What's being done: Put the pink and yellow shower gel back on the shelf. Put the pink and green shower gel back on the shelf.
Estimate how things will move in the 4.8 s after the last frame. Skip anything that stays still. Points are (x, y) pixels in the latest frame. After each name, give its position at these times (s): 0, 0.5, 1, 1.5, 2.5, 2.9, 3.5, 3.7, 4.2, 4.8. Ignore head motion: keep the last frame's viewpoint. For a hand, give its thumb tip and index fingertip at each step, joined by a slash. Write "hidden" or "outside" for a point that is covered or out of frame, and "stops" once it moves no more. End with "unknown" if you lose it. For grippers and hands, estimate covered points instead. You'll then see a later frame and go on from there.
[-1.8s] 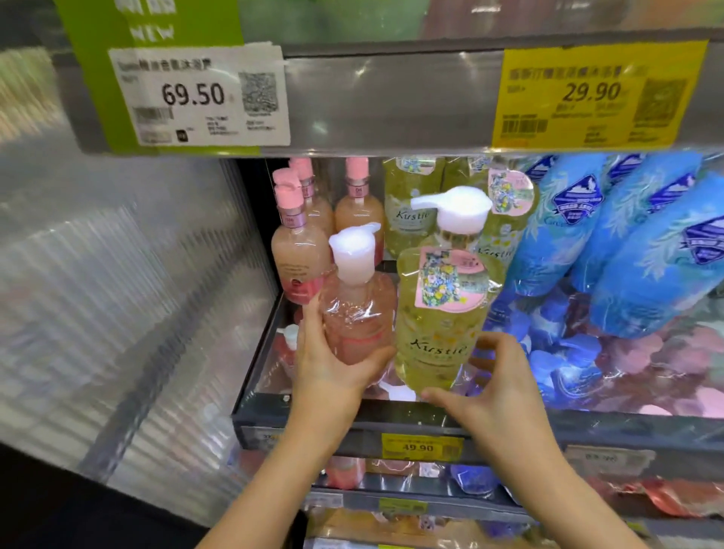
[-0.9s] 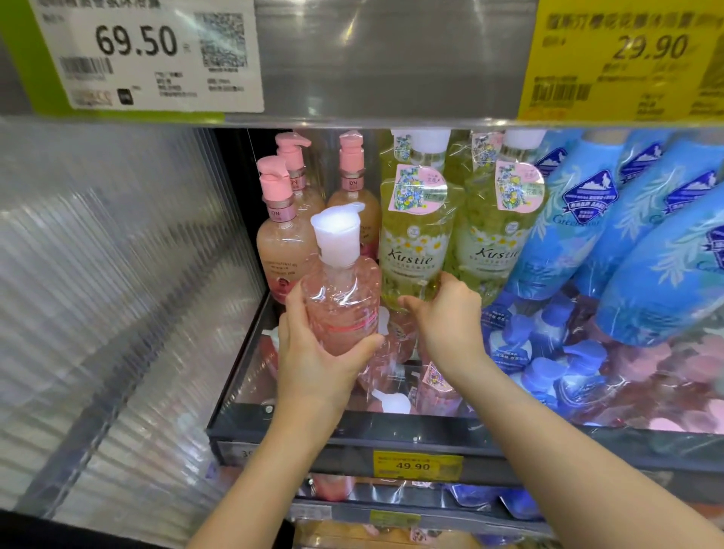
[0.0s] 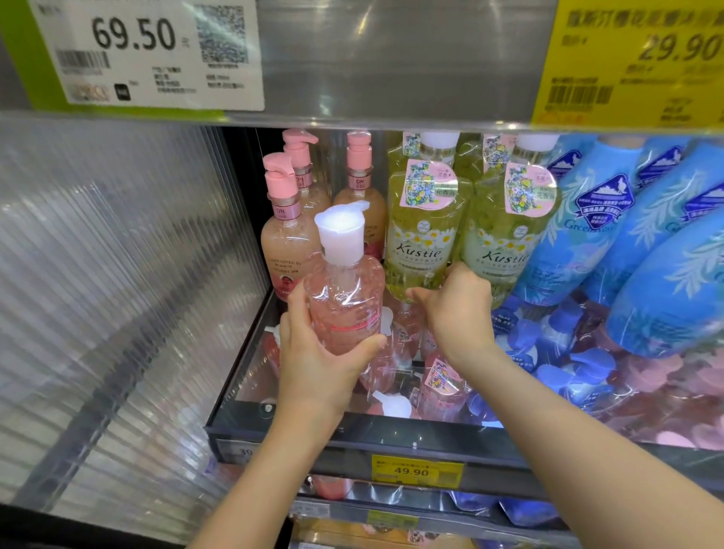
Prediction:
yellow Kustie shower gel bottle: (423, 226) (431, 214) hidden hidden hidden hidden hidden hidden hidden hidden
pink Kustie shower gel bottle: (344, 297) (385, 342) hidden hidden outside outside outside outside outside outside
left hand: (390, 339)/(323, 278) (377, 402)/(367, 308) unknown
right hand: (412, 286)/(440, 284) (395, 401)/(386, 337) unknown

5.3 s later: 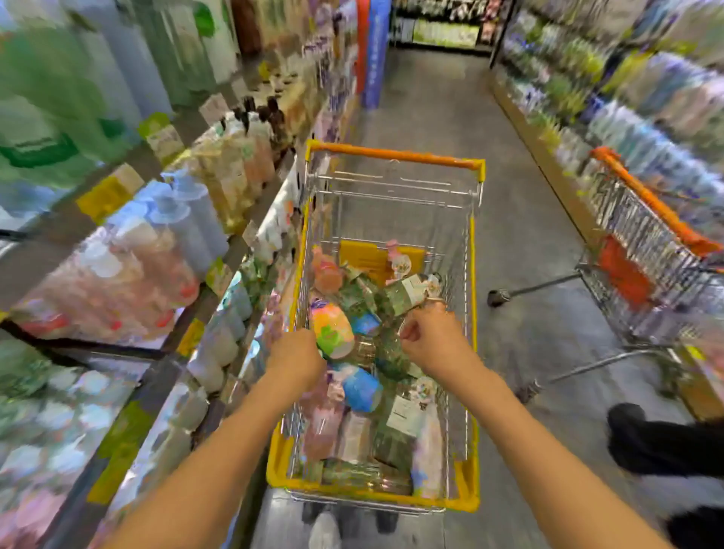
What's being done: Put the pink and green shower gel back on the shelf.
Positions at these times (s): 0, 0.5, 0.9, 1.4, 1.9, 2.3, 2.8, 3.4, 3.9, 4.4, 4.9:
pink, orange and green pump bottle: (331, 328) (331, 328) (332, 332) (333, 333) (336, 289) (339, 249) (251, 217) hidden hidden hidden hidden
green body wash pump bottle: (405, 294) (405, 294) (405, 294) (406, 296) (390, 292) (385, 253) (337, 181) hidden hidden hidden hidden
left hand: (320, 351)/(307, 351) (333, 316)/(326, 327) (343, 307)/(325, 319) (343, 315)/(335, 316) (357, 277)/(326, 277) (360, 239)/(331, 226) (287, 191)/(248, 191) unknown
right hand: (408, 335)/(399, 335) (371, 318)/(380, 321) (391, 280)/(405, 303) (394, 281)/(411, 299) (379, 281)/(386, 303) (383, 250)/(379, 260) (336, 210)/(320, 165) unknown

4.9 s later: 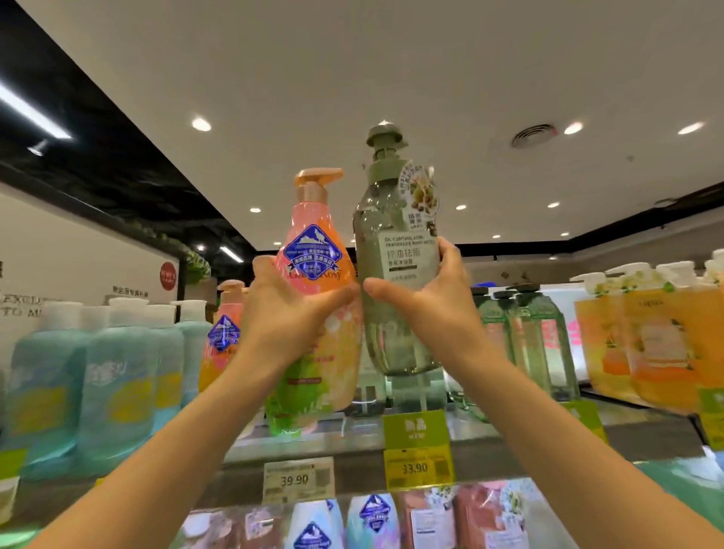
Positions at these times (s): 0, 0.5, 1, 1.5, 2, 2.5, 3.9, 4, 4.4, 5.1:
pink, orange and green pump bottle: (313, 317) (300, 330) (290, 355) (285, 365) (290, 363) (289, 363) (226, 363) (228, 363) (241, 354) (241, 354)
green body wash pump bottle: (398, 266) (369, 317) (352, 356) (357, 353) (357, 353) (359, 351) (357, 345) stops
left hand: (362, 288)/(299, 268) (343, 298)/(293, 284) (318, 339)/(269, 317) (311, 352)/(263, 332) (317, 356)/(263, 325) (316, 357)/(263, 326) (199, 368)/(202, 352) (201, 368)/(203, 355) (249, 394)/(243, 396) unknown
right hand: (359, 289)/(413, 234) (331, 321)/(391, 289) (316, 361)/(375, 329) (323, 379)/(390, 318) (336, 383)/(383, 351) (341, 380)/(383, 350) (202, 416)/(249, 385) (201, 417)/(249, 384) (288, 404)/(286, 403) unknown

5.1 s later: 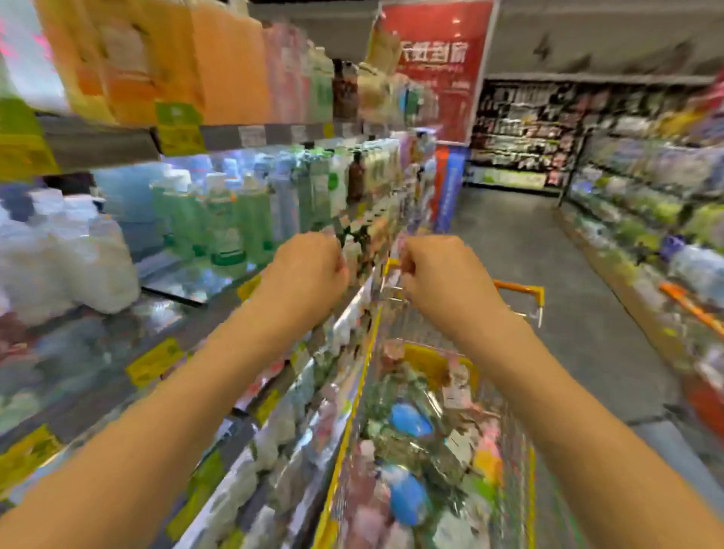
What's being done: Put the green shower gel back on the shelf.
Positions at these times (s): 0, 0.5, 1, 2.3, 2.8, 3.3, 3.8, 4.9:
green body wash pump bottle: hidden (453, 456) (453, 456) (416, 315) (235, 249) hidden hidden hidden
green body wash pump bottle: (455, 526) (455, 526) (455, 526) (462, 329) (351, 239) hidden hidden outside
left hand: (337, 257)/(330, 263) (418, 375)/(413, 384) (455, 453)/(435, 444) (430, 324)/(411, 289) (271, 257)/(207, 185) unknown
right hand: (409, 262)/(403, 262) (486, 382)/(486, 392) (464, 498)/(478, 493) (439, 316)/(472, 308) (315, 234)/(323, 192) unknown

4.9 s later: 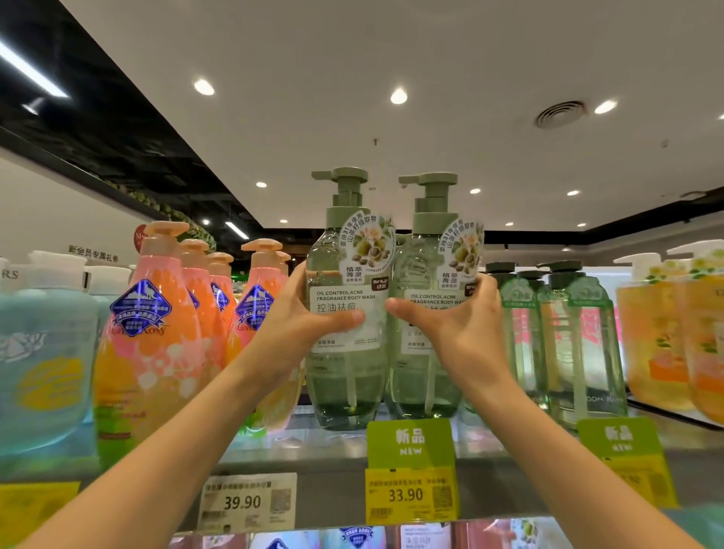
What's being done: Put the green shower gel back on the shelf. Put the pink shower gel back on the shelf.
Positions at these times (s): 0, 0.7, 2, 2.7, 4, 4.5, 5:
green body wash pump bottle: (348, 317) (348, 348) stops
green body wash pump bottle: (431, 315) (425, 337) stops
left hand: (362, 322)/(347, 272) (356, 346)/(332, 294) (552, 457)/(541, 451) unknown
right hand: (384, 305)/(450, 264) (375, 321)/(451, 296) (708, 502)/(690, 505) unknown

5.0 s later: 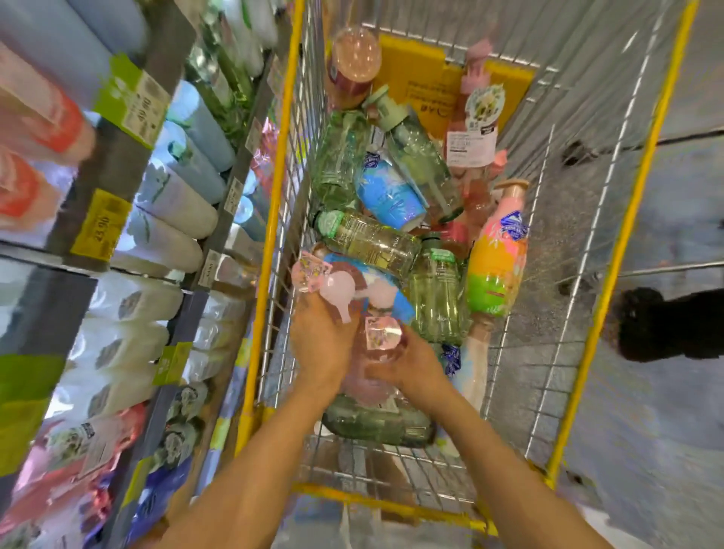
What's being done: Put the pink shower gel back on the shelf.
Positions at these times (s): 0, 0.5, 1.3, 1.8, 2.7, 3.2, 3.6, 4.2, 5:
pink Kustie shower gel bottle: (335, 300) outside hidden hidden hidden hidden hidden hidden hidden
pink Kustie shower gel bottle: (376, 353) (133, 283) hidden hidden hidden hidden hidden hidden hidden
left hand: (369, 296)/(333, 285) outside unknown
right hand: (355, 374)/(372, 329) (132, 430)/(136, 190) unknown

